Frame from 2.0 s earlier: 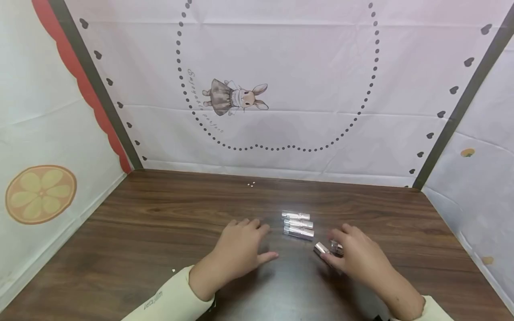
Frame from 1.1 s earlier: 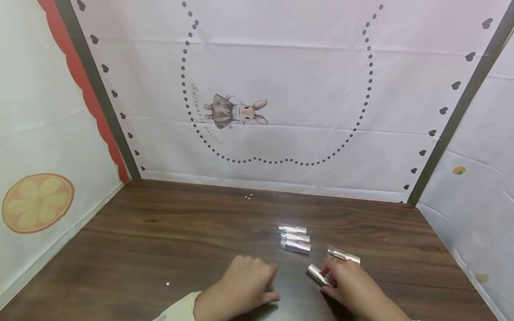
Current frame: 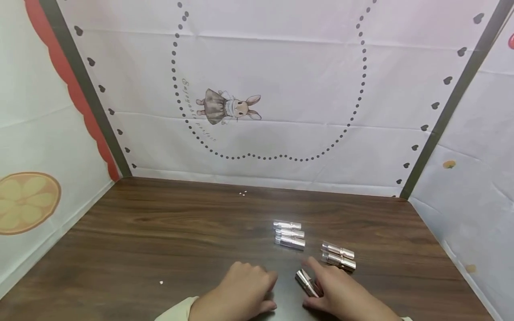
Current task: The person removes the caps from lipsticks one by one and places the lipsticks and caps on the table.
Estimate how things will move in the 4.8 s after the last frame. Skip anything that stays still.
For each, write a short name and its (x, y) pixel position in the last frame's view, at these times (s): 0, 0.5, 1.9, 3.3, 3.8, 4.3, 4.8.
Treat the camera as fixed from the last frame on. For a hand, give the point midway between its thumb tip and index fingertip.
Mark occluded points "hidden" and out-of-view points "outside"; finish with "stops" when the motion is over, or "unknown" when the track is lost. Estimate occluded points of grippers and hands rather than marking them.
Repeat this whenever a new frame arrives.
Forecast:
rose-gold lipstick tube: (309, 285) (310, 292) (297, 292) (297, 276) stops
clear plastic lipstick cap: (302, 276) (305, 277) (283, 292) (285, 275) (286, 276) (286, 276) (285, 272)
left hand: (261, 297) (267, 291) (274, 290) (279, 277) stops
right hand: (289, 280) (292, 271) (291, 292) (286, 277) stops

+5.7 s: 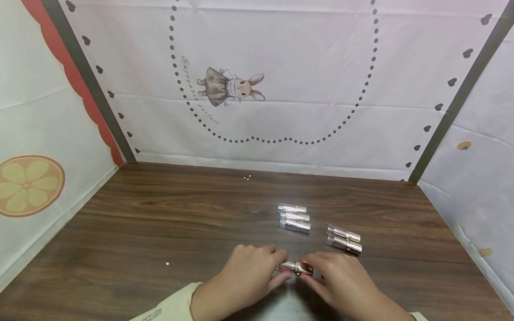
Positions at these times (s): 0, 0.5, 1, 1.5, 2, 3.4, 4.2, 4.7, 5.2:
rose-gold lipstick tube: (299, 267) (301, 267) (305, 269) (308, 268) (306, 269) (304, 281) stops
clear plastic lipstick cap: (286, 266) (287, 265) (286, 268) (285, 266) (285, 270) (282, 280) stops
left hand: (275, 268) (275, 266) (274, 266) (275, 266) (276, 269) (272, 282) (268, 285) stops
right hand: (291, 271) (293, 271) (297, 268) (299, 269) (298, 271) (294, 286) (306, 264) (333, 243) (331, 249)

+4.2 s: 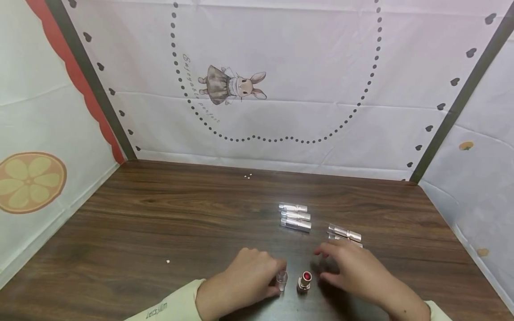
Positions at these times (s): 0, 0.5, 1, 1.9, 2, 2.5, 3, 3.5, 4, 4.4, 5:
rose-gold lipstick tube: (341, 239) (344, 242) (341, 246) (334, 255) (333, 255) (327, 249) (320, 253) (314, 264) stops
clear plastic lipstick cap: (333, 237) (334, 239) (330, 242) (324, 250) (324, 250) (316, 244) (307, 248) (299, 260) stops
left hand: (269, 284) (269, 284) (269, 284) (269, 285) (269, 284) (273, 287) (283, 261) (290, 263) stops
right hand: (307, 263) (334, 243) (332, 249) (324, 262) (324, 263) (316, 253) (307, 257) (301, 266) stops

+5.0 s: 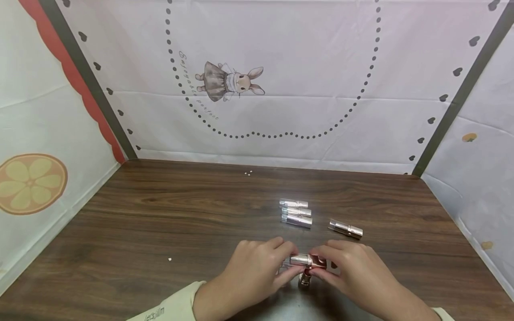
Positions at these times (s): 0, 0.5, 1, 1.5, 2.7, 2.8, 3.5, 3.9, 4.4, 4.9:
clear plastic lipstick cap: (296, 259) (297, 259) (294, 256) (289, 251) (277, 254) (277, 254) (278, 260) stops
left hand: (289, 261) (289, 261) (286, 256) (280, 249) (270, 253) (269, 255) (266, 264) stops
right hand: (297, 264) (299, 263) (302, 261) (305, 256) (301, 265) (301, 266) (303, 269) (300, 269) (299, 265) (319, 240)

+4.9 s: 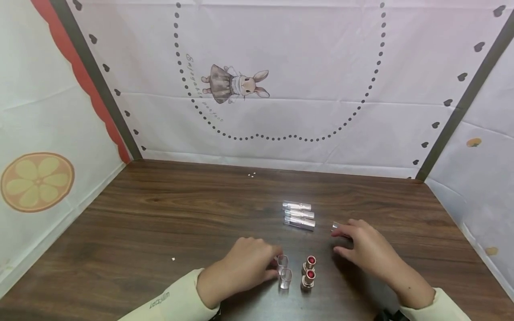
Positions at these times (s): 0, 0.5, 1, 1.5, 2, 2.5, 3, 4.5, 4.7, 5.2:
rose-gold lipstick tube: (338, 227) (350, 233) (348, 235) (340, 235) (331, 239) (316, 242) (308, 246) (303, 250) stops
clear plastic lipstick cap: (335, 227) (337, 228) (336, 229) (329, 231) (317, 234) (302, 239) (295, 247) (292, 253) stops
left hand: (268, 267) (268, 267) (268, 267) (268, 268) (267, 256) (284, 239) (289, 250) (290, 253) stops
right hand: (322, 242) (337, 233) (339, 238) (333, 238) (322, 241) (309, 246) (299, 249) (296, 253) stops

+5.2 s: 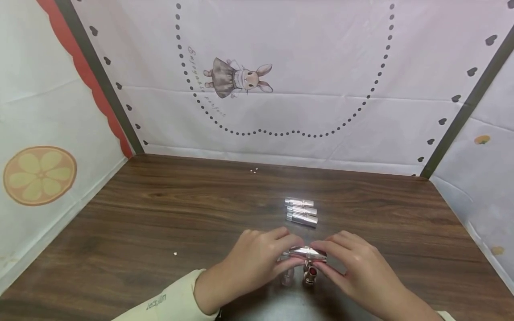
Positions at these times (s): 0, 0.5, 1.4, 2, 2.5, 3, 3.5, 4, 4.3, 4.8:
rose-gold lipstick tube: (308, 253) (309, 252) (310, 235) (311, 236) (311, 238) (311, 245) (312, 247) stops
clear plastic lipstick cap: (295, 251) (295, 251) (293, 232) (287, 235) (285, 233) (283, 235) (283, 240) stops
left hand: (294, 253) (292, 252) (287, 233) (279, 233) (280, 235) (277, 237) (273, 242) stops
right hand: (301, 253) (300, 252) (302, 238) (303, 239) (302, 242) (302, 248) (303, 251) (305, 254) (306, 254) (309, 235)

